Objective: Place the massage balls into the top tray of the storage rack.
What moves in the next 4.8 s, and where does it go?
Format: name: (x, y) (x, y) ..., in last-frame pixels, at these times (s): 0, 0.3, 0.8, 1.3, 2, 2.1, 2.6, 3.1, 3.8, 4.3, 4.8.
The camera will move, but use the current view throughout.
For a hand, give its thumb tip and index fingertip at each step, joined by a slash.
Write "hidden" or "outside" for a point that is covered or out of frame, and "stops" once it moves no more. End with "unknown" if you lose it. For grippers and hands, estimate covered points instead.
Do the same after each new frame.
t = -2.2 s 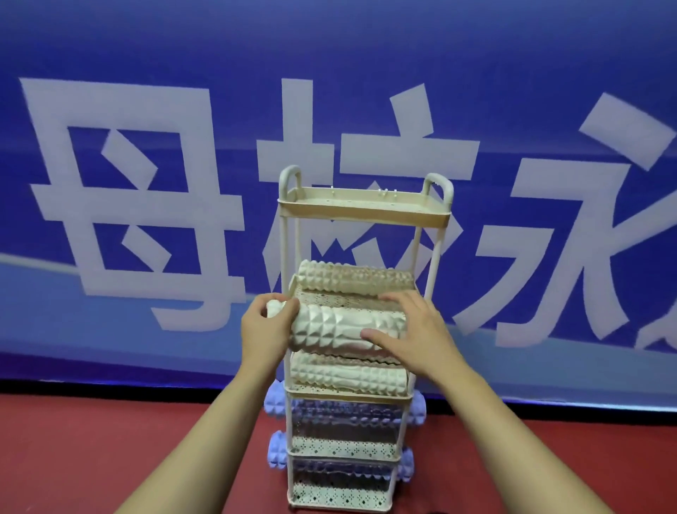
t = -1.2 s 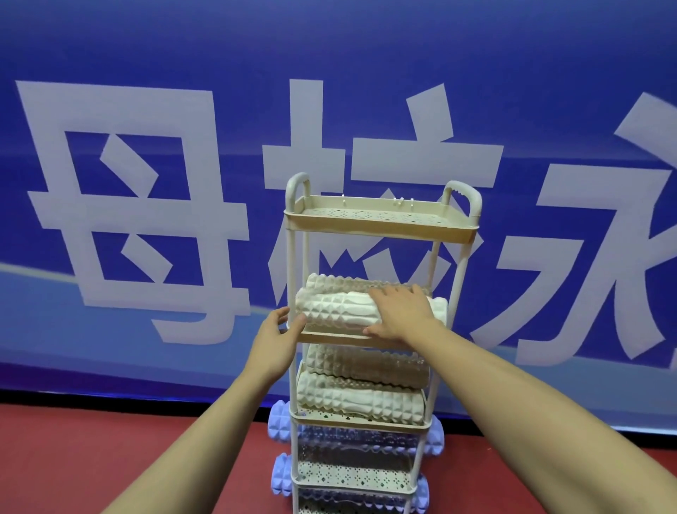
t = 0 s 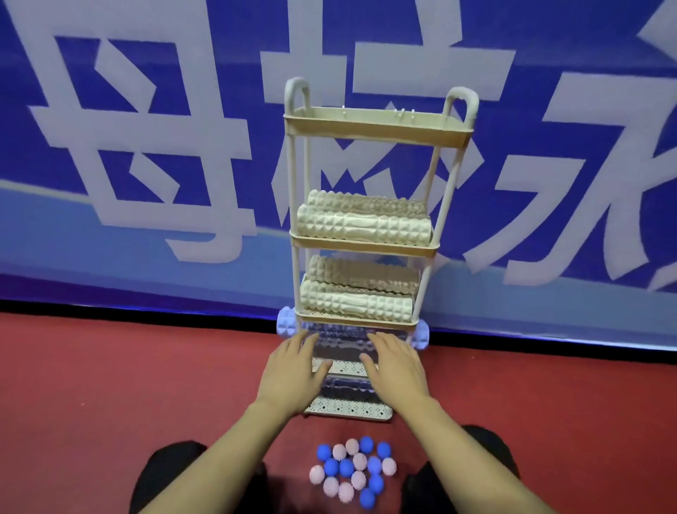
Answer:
pink spiky massage ball: (316, 474) (316, 474) (316, 474) (316, 474) (317, 476) (317, 478) (311, 485) hidden hidden (339, 390) (331, 269)
blue spiky massage ball: (367, 498) (367, 498) (367, 498) (367, 498) (368, 503) (369, 506) outside outside (376, 484) (377, 395) (409, 260)
blue spiky massage ball: (331, 467) (331, 467) (331, 467) (331, 467) (331, 467) (331, 467) (331, 467) (331, 469) (335, 442) (338, 364) (335, 237)
blue spiky massage ball: (376, 483) (376, 483) (376, 483) (376, 483) (376, 483) (376, 483) (376, 483) (376, 489) (374, 460) (385, 372) (408, 227)
left hand: (329, 360)/(315, 338) (336, 458)/(322, 424) (345, 481)/(332, 453) (335, 481)/(325, 469) (323, 475)/(317, 466) (324, 476)/(315, 470) (316, 481)/(319, 478) (339, 467)/(321, 467) (342, 445)/(332, 443) (340, 360)/(351, 372) (334, 218)/(342, 242)
right hand: (363, 354)/(369, 335) (367, 457)/(372, 428) (380, 502)/(388, 471) (358, 496)/(370, 479) (359, 501)/(372, 501) (361, 506)/(373, 505) (379, 506)/(384, 499) (369, 489)/(381, 494) (375, 460)/(371, 467) (390, 367)/(383, 359) (409, 214)/(400, 206)

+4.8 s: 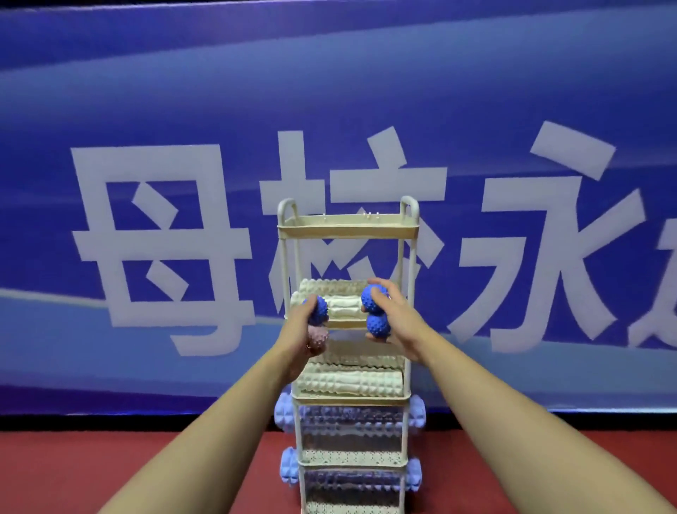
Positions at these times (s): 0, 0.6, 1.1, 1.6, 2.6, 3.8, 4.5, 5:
pink spiky massage ball: (316, 338) hidden hidden (311, 219) stops
blue spiky massage ball: (378, 324) hidden hidden (364, 220) stops
blue spiky massage ball: (317, 311) (331, 208) (341, 221) (335, 221) stops
blue spiky massage ball: (373, 298) (357, 208) (355, 221) stops
left hand: (316, 296)/(323, 314) (340, 207)/(330, 203) (341, 213)/(331, 207) (335, 225)/(328, 217) outside/(330, 494) outside outside outside
right hand: (372, 288)/(365, 282) (350, 211)/(356, 201) (353, 213)/(356, 206) (361, 220)/(361, 212) outside/(387, 504) outside outside outside

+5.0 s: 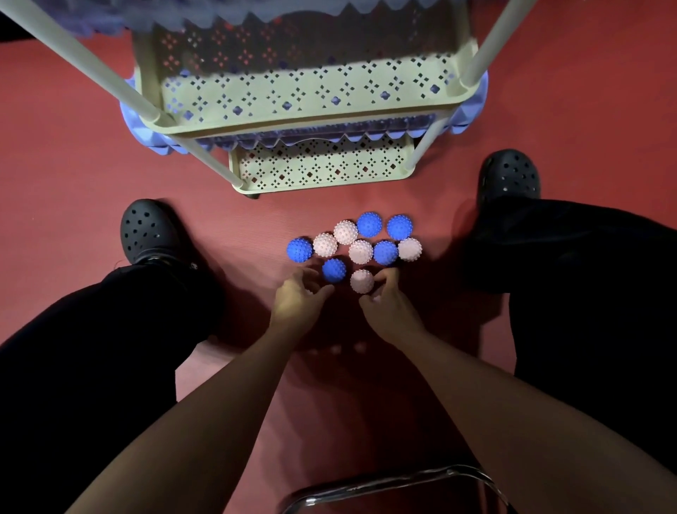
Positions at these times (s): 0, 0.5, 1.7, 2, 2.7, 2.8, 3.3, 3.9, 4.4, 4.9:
left hand: (331, 286)/(318, 278) (342, 269)/(321, 262) unknown
right hand: (361, 293)/(376, 283) (354, 283)/(363, 277) unknown

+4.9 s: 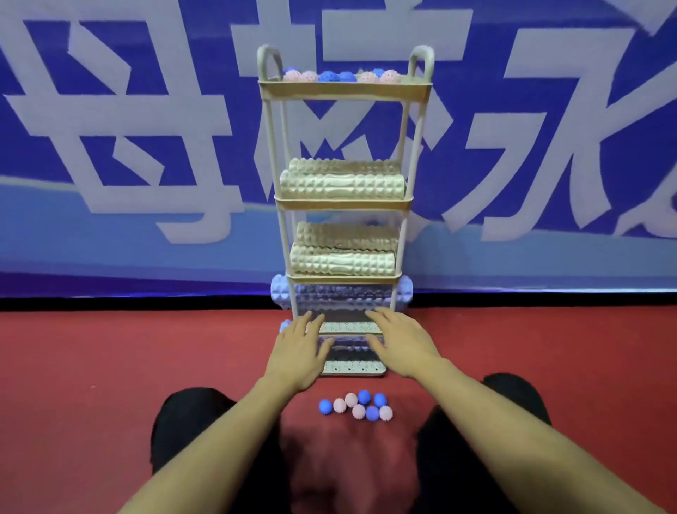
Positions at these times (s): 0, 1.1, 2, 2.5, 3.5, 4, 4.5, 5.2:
blue spiky massage ball: (326, 407) (326, 412) (323, 414) (324, 393) (327, 330) (311, 221) hidden hidden
pink spiky massage ball: (385, 413) (386, 418) (390, 427) (384, 403) (369, 335) (373, 213) hidden hidden
pink spiky massage ball: (340, 405) (340, 405) (340, 405) (339, 407) (330, 312) (314, 198) (321, 37) (340, 68)
blue spiky massage ball: (372, 413) (372, 413) (372, 413) (371, 415) (366, 315) (369, 191) (380, 33) (351, 58)
left hand: (333, 337)/(320, 316) (329, 417)/(329, 399) (340, 412)/(327, 393) (343, 410)/(338, 400) (331, 309)/(336, 316) (312, 188)/(322, 200) (331, 22)/(326, 46) (348, 68)/(338, 65)
right hand: (368, 334)/(368, 310) (382, 420)/(386, 404) (387, 420)/(386, 406) (368, 419)/(370, 405) (370, 317)/(364, 313) (372, 177)/(361, 189) (370, 21)/(376, 33) (364, 71)/(364, 68)

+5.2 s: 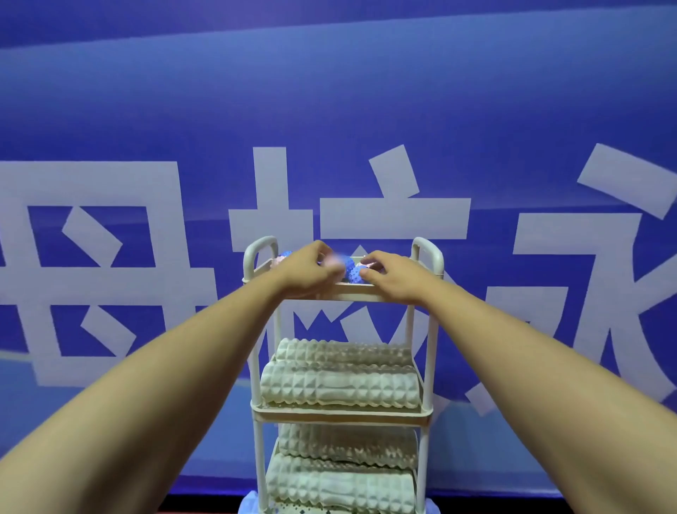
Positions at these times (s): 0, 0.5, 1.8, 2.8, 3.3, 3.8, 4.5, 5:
left hand: (343, 266)/(332, 258) (333, 261)/(333, 255) outside outside outside outside outside outside
right hand: (361, 269)/(361, 261) (369, 265)/(366, 261) outside outside outside outside outside outside

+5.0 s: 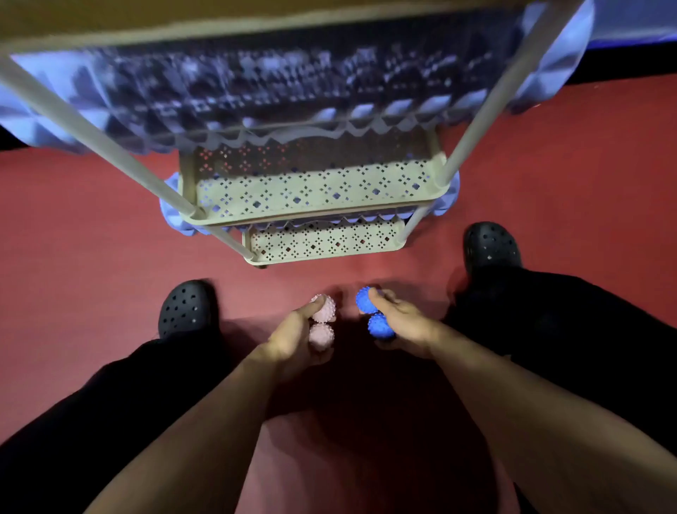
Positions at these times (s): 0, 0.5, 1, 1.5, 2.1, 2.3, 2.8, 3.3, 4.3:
pink spiky massage ball: (320, 337) (214, 427) hidden hidden hidden hidden hidden hidden hidden
blue spiky massage ball: (381, 326) (432, 389) hidden hidden hidden hidden hidden hidden hidden
pink spiky massage ball: (324, 308) (202, 317) hidden hidden hidden hidden hidden hidden hidden
blue spiky massage ball: (367, 300) (414, 282) hidden hidden hidden hidden hidden hidden hidden
left hand: (328, 300)/(330, 312) (218, 237)/(279, 305) unknown
right hand: (369, 291)/(365, 300) (420, 205)/(375, 233) unknown

